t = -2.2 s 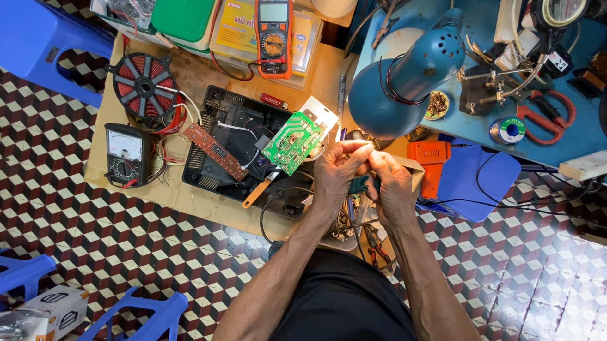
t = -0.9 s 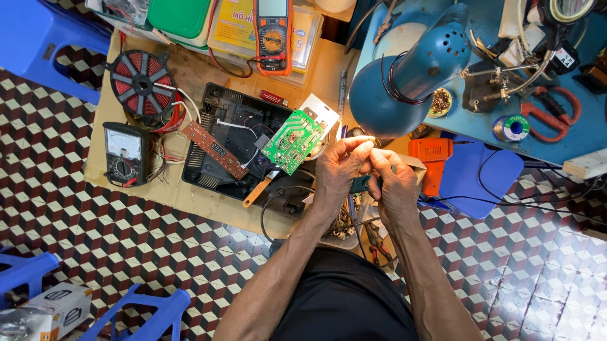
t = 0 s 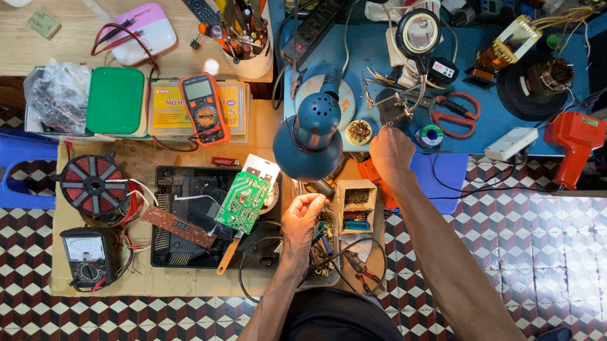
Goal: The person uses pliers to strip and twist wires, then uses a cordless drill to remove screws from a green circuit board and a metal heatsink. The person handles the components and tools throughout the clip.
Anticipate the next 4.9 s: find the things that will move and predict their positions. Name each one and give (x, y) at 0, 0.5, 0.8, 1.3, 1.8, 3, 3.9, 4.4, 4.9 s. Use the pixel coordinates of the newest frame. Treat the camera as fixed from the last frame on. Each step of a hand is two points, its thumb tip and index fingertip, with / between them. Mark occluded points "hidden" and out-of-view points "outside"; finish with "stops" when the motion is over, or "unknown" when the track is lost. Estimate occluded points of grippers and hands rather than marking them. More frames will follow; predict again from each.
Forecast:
small teal case cap: (390, 164) (380, 167) (339, 197) (331, 199) (332, 200) (335, 197) (342, 202) (362, 210) (347, 223)
left hand: (320, 199)/(320, 197) (321, 192)/(320, 187) (313, 191)/(317, 185) (312, 195)/(314, 190) (309, 191)/(315, 187) (309, 190)/(316, 184) (293, 183)/(308, 189) (291, 186)/(298, 182) (293, 188)/(300, 184)
right hand: (379, 138)/(384, 141) (368, 165)/(371, 164) (318, 199)/(322, 189) (316, 201)/(317, 195) (311, 203)/(314, 195) (316, 198)/(321, 200) (321, 199)/(322, 197) (340, 205)/(343, 202) (327, 217)/(330, 215)

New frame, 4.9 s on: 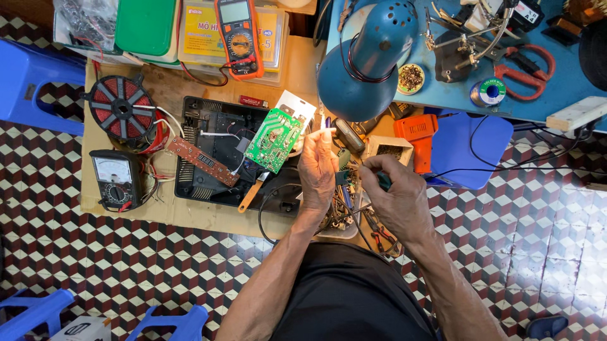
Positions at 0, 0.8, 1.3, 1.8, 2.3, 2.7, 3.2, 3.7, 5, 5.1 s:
slim dark green bit case: hidden (371, 184) (408, 176) (422, 192) (427, 188) (431, 185) (435, 177) (444, 107) (458, 116) (458, 116)
small teal case cap: (383, 180) (405, 179) (455, 165) (437, 168) (431, 169) (431, 172) (429, 172) hidden hidden hidden
left hand: (327, 137)/(335, 134) (375, 144)/(382, 151) (400, 182)/(404, 177) (411, 187)/(417, 180) (415, 189)/(423, 185) (411, 182)/(420, 180) (421, 174)/(419, 185) (436, 104)/(439, 94) (296, 203)/(304, 205) (278, 216)/(287, 223)
right hand: (362, 171)/(365, 170) (384, 174)/(384, 171) (464, 136)/(453, 137) (458, 137)/(445, 141) (453, 140)/(439, 143) (452, 141)/(440, 145) (442, 150)/(432, 150) (462, 206)/(449, 201) (356, 160)/(356, 153) (360, 119)/(366, 127)

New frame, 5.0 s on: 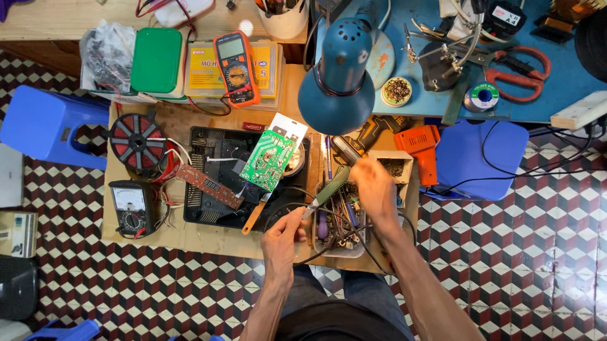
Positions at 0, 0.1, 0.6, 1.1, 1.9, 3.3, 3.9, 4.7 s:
yellow and black cordless drill: (368, 135) (367, 138) (357, 163) (357, 156) (370, 330) (270, 310) (267, 308) (251, 292)
long black drill bit: hidden hidden hidden hidden (368, 206) (281, 185) (282, 183) (251, 188)
left hand: (299, 215)/(307, 218) (284, 229)/(292, 235) (236, 249)/(248, 246) (228, 231)/(238, 230) (220, 231)/(229, 225) (299, 177)/(302, 190) (297, 177)/(298, 194) (221, 116)/(229, 130)
right hand: (355, 174)/(357, 167) (360, 135)/(367, 143) (388, 157)/(389, 147) (350, 140)/(350, 142) (351, 330)/(380, 315) (271, 283)/(275, 268) (273, 279)/(270, 269) (261, 279)/(268, 258)

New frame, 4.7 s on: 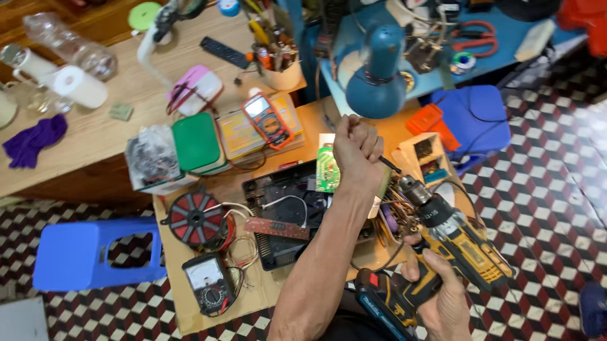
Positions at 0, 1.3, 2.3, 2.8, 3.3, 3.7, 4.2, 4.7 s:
yellow and black cordless drill: (451, 244) (458, 257) (523, 185) (512, 175) (488, 178) (487, 180) (487, 181) (492, 180)
left hand: (343, 112)/(357, 118) (351, 147)/(363, 164) (421, 143)/(421, 140) (434, 132)/(444, 128) (419, 133)/(432, 125) (419, 134)/(431, 127) (421, 134)/(434, 128) (424, 134)/(435, 127)
right hand: (427, 252)/(417, 236) (427, 283)/(433, 261) (509, 193)/(498, 183) (499, 177)/(488, 168) (490, 182)/(474, 171) (486, 180)/(471, 176) (487, 182)/(473, 177) (490, 182)/(476, 178)

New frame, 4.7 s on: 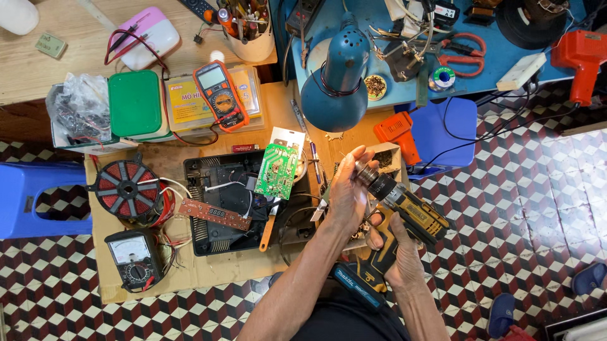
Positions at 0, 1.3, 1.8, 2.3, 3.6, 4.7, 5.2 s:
yellow and black cordless drill: (400, 214) (402, 219) (402, 226) (402, 243) (366, 284) (356, 240) (357, 236)
green circuit board with heatsink: (279, 166) (279, 166) (279, 166) (279, 166) (279, 166) (288, 177) (286, 178)
thin small drill bit: (348, 159) (346, 157) (346, 162) (348, 179) hidden hidden hidden
left hand: (348, 157)/(362, 149) (376, 158)/(388, 163) (382, 165)/(388, 184) (385, 179)/(386, 198) (343, 285)/(332, 267) (275, 187)/(268, 181) (273, 187)/(271, 190)
right hand: (396, 218)/(387, 210) (386, 223)/(380, 214) (385, 232)/(378, 220) (383, 245)/(375, 241) (354, 286)/(362, 277) (338, 262)/(331, 251) (335, 252)/(337, 244)

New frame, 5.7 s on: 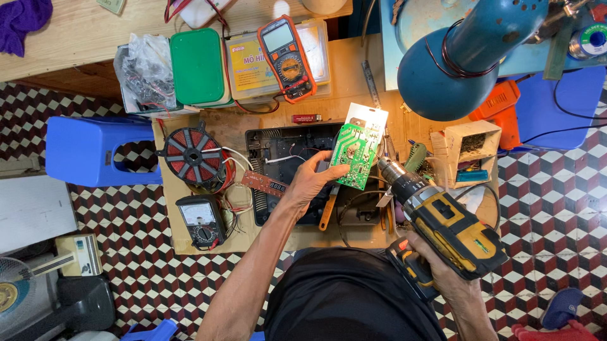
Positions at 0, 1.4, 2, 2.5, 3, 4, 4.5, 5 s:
yellow and black cordless drill: (446, 227) (445, 241) (495, 239) (494, 213) (493, 215) (497, 199) (501, 184) (502, 180)
green circuit board with heatsink: (357, 150) (359, 155) (375, 165) (412, 204) (409, 205) (410, 201) (412, 193) (412, 193)
thin small drill bit: hidden hidden (430, 152) (456, 143) (457, 148) hidden hidden (457, 117)
left hand: (345, 170)/(341, 158) (339, 174)/(340, 164) (359, 195)/(354, 184) (373, 222)/(385, 211) (375, 226)/(388, 213) (371, 209)/(384, 197) (360, 203)/(382, 188) (372, 203)/(383, 194)
right hand: (413, 242)/(416, 237) (416, 255)/(421, 253) (457, 243)/(466, 220) (474, 210)/(471, 198) (463, 215)/(475, 201) (464, 202)/(479, 187) (467, 190)/(484, 172) (466, 190)/(480, 171)

